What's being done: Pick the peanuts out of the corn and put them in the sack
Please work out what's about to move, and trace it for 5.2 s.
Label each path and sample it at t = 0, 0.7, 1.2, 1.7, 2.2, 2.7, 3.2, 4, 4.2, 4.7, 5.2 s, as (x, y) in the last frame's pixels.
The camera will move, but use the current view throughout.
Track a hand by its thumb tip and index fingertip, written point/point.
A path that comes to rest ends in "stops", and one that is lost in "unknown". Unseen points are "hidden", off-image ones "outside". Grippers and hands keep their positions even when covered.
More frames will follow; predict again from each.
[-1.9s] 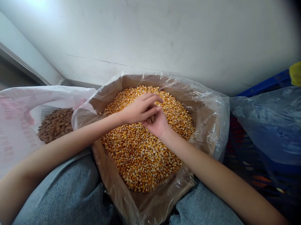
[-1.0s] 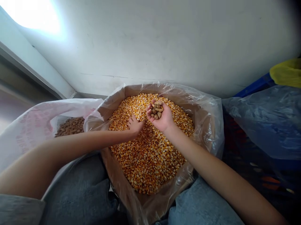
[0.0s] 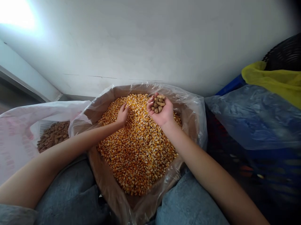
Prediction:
handful of peanuts: (159, 104) (165, 103) (166, 103) (165, 103) (167, 102) (168, 102) (165, 103) (164, 104) (160, 106) (145, 114) (149, 112)
left hand: (128, 106)/(127, 103) (160, 121)/(162, 118) (128, 112)/(127, 107) (159, 125)/(157, 117) (125, 108)/(123, 103) (140, 138)/(146, 133) (137, 115)/(144, 120) (134, 129)/(133, 128) (135, 123)/(135, 123) (127, 101)/(127, 100) unknown
right hand: (161, 97)/(159, 94) (169, 97)/(168, 94) (170, 97)/(168, 93) (169, 97)/(167, 93) (172, 95)/(170, 92) (171, 96)/(169, 93) (169, 96)/(166, 93) (167, 96)/(165, 93) (162, 99)/(159, 96) (144, 106)/(141, 106) (149, 104)/(146, 103)

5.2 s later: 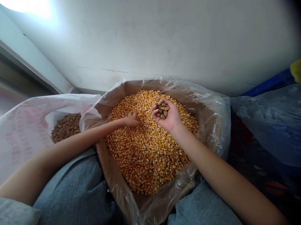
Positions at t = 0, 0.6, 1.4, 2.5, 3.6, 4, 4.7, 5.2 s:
handful of peanuts: (162, 109) (159, 114) (160, 111) (160, 112) (153, 119) (153, 123) (152, 118) (152, 117)
right hand: (162, 101)/(159, 99) (159, 105)/(156, 105) (160, 103)/(158, 102) (159, 104)/(157, 103) (156, 109)/(148, 111) (149, 109)/(149, 111) (149, 110)/(147, 110) (149, 109)/(147, 110)

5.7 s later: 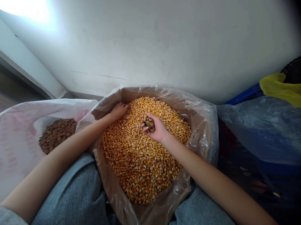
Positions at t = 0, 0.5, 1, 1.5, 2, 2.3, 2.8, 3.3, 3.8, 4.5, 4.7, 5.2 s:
left hand: (128, 109)/(127, 108) (126, 104)/(127, 108) (124, 101)/(123, 107) (120, 118)/(116, 118) (130, 118)/(125, 121) (128, 124)/(127, 123) (129, 127)/(123, 127) (123, 132)/(118, 130) (134, 118)/(129, 123) (73, 104)/(75, 112) (55, 124)/(51, 125) (133, 108)/(128, 104)

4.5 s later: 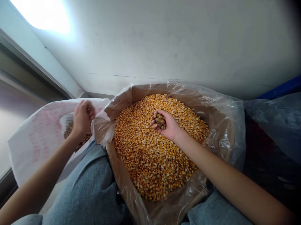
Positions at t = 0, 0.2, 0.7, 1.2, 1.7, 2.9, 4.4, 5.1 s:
peanut in shell: hidden hidden hidden hidden (150, 133) (150, 132) (142, 119) (144, 119)
left hand: (89, 102)/(91, 110) (75, 120)/(72, 121) (144, 106)/(139, 102) (140, 104)/(139, 106) (143, 113)/(143, 113) (150, 132)/(150, 130) (148, 112)/(149, 116) (148, 115)/(149, 116)
right hand: (157, 112)/(154, 112) (158, 113)/(155, 113) (161, 112)/(158, 113) (158, 113)/(155, 113) (162, 109)/(159, 110) stops

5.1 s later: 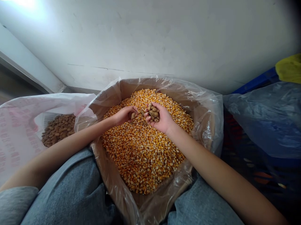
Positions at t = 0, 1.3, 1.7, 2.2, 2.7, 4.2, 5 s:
handful of peanuts: (154, 113) (153, 113) (153, 113) (154, 113) (154, 113) (153, 114) (166, 104)
left hand: (137, 111)/(138, 112) (127, 107)/(125, 107) (123, 121)/(120, 120) (124, 110)/(120, 110) unknown
right hand: (152, 104)/(148, 105) (151, 104)/(148, 105) (151, 104)/(148, 105) (152, 104)/(148, 104) (151, 105)/(148, 105) (149, 106)/(147, 106) (164, 94)/(161, 93)

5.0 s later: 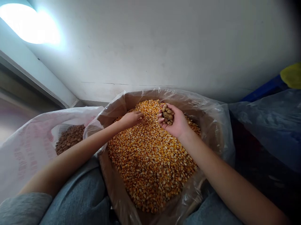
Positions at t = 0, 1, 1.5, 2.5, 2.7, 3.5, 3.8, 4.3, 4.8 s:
handful of peanuts: (167, 115) (163, 120) stops
left hand: (144, 122)/(145, 120) (130, 115)/(130, 115) unknown
right hand: (166, 106)/(162, 106) (161, 112)/(158, 112) (160, 113)/(157, 114) (160, 112)/(157, 112) stops

